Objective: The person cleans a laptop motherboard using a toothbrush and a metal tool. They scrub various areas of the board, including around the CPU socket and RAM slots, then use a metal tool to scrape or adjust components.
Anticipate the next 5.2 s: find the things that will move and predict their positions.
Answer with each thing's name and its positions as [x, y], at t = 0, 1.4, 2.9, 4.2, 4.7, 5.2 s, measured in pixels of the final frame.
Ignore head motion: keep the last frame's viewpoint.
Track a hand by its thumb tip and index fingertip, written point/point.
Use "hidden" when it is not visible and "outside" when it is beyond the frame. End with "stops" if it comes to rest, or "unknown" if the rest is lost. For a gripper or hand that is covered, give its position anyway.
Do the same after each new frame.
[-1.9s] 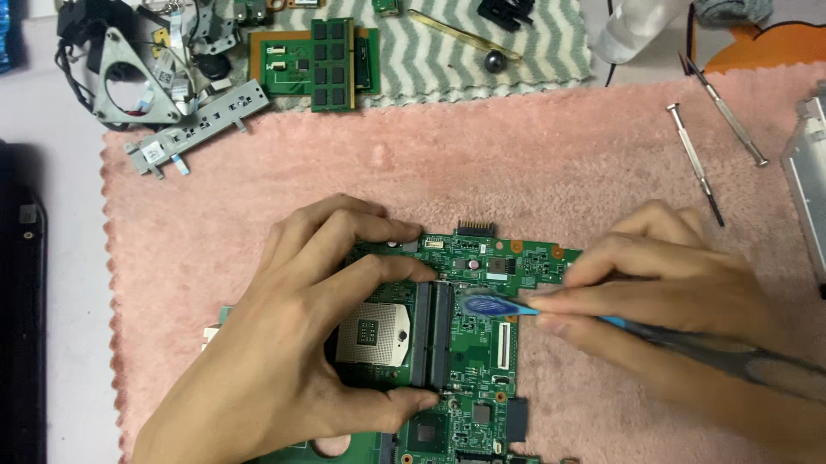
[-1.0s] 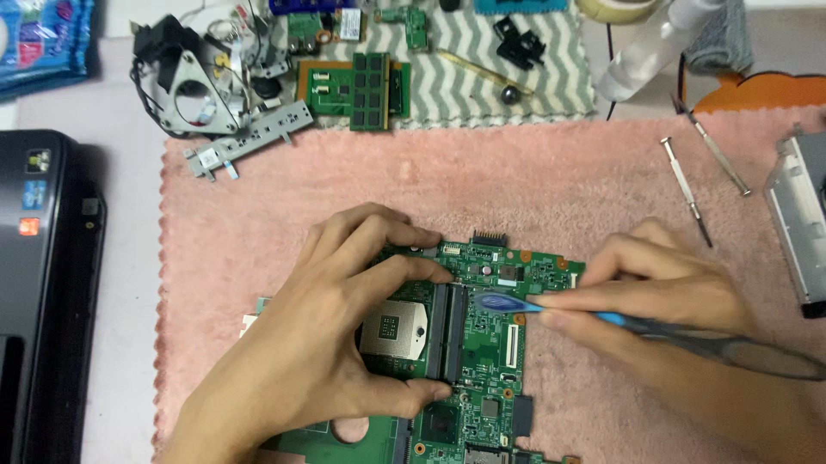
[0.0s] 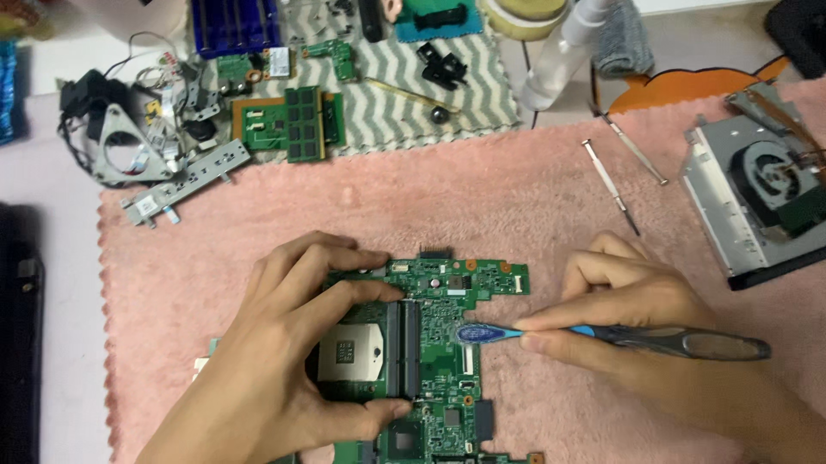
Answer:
blue and grey toothbrush: [616, 335] [604, 400] outside outside [596, 446] [614, 330]
left hand: [412, 415]/[400, 298] [402, 417]/[393, 302] [390, 431]/[387, 311] [398, 428]/[389, 313] [404, 421]/[390, 306] [400, 406]/[396, 290]
right hand: [537, 335]/[510, 318] [529, 394]/[487, 385] [439, 435]/[449, 456] [477, 433]/[455, 441] [532, 437]/[482, 396] [672, 299]/[564, 259]

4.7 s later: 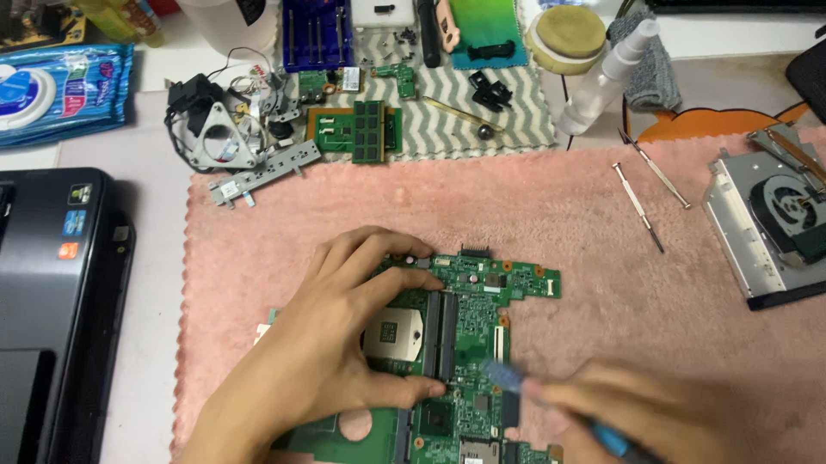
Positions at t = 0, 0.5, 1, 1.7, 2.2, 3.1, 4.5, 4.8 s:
blue and grey toothbrush: [619, 447] [641, 340] [640, 341] [640, 341] [640, 341] hidden hidden hidden
silver precision screwdriver: [656, 170] [656, 170] [660, 166] [603, 220] [473, 229] [454, 244] stops
left hand: [445, 397]/[439, 293] [434, 393]/[439, 285] [423, 351]/[436, 287] [445, 397]/[440, 290] [435, 383]/[426, 287] [428, 369]/[426, 286] stops
right hand: [557, 434]/[512, 390] [697, 316]/[597, 268] [661, 185]/[655, 161] [604, 231]/[589, 217] [485, 250]/[472, 223] [446, 266]/[432, 200] [446, 267]/[433, 210] [446, 264]/[436, 209]

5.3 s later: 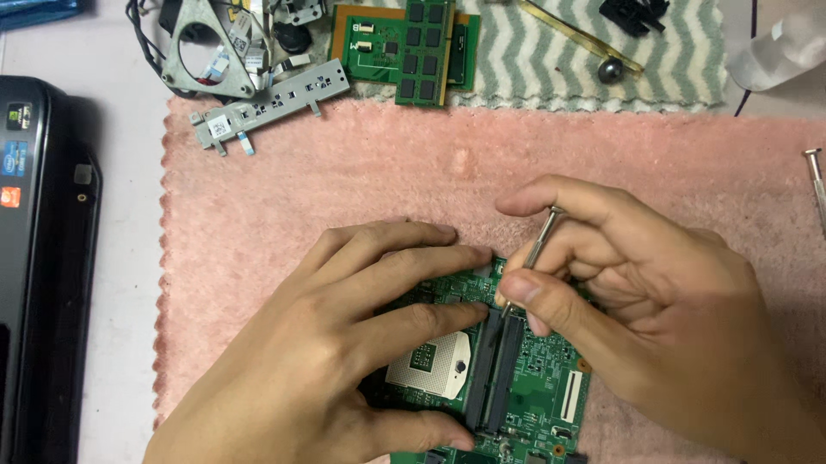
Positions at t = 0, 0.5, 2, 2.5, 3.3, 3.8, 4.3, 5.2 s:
right hand: [507, 287]/[500, 207] [507, 282]/[501, 207] [515, 285]/[507, 215] [518, 283]/[516, 214] [518, 282]/[514, 214] [516, 287]/[508, 220] [516, 293]/[508, 226] [511, 293]/[498, 230]

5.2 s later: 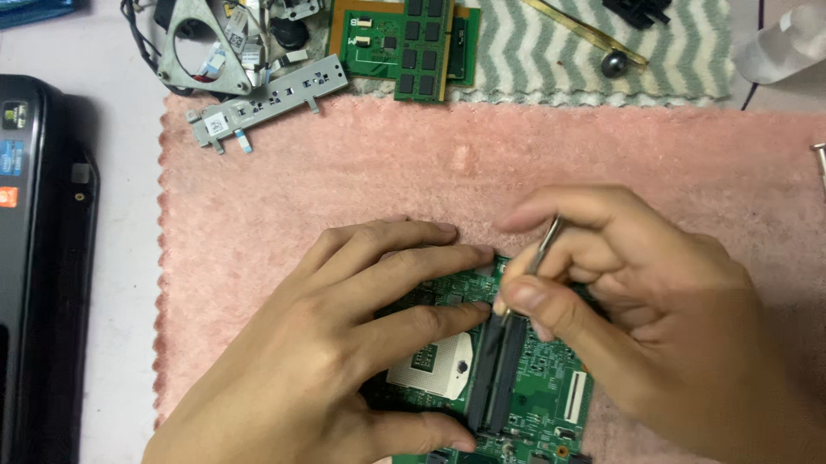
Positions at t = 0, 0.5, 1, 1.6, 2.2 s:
right hand: [517, 290]/[503, 226] [518, 291]/[513, 232] [507, 294]/[503, 241] [512, 296]/[513, 235] [529, 282]/[523, 223]

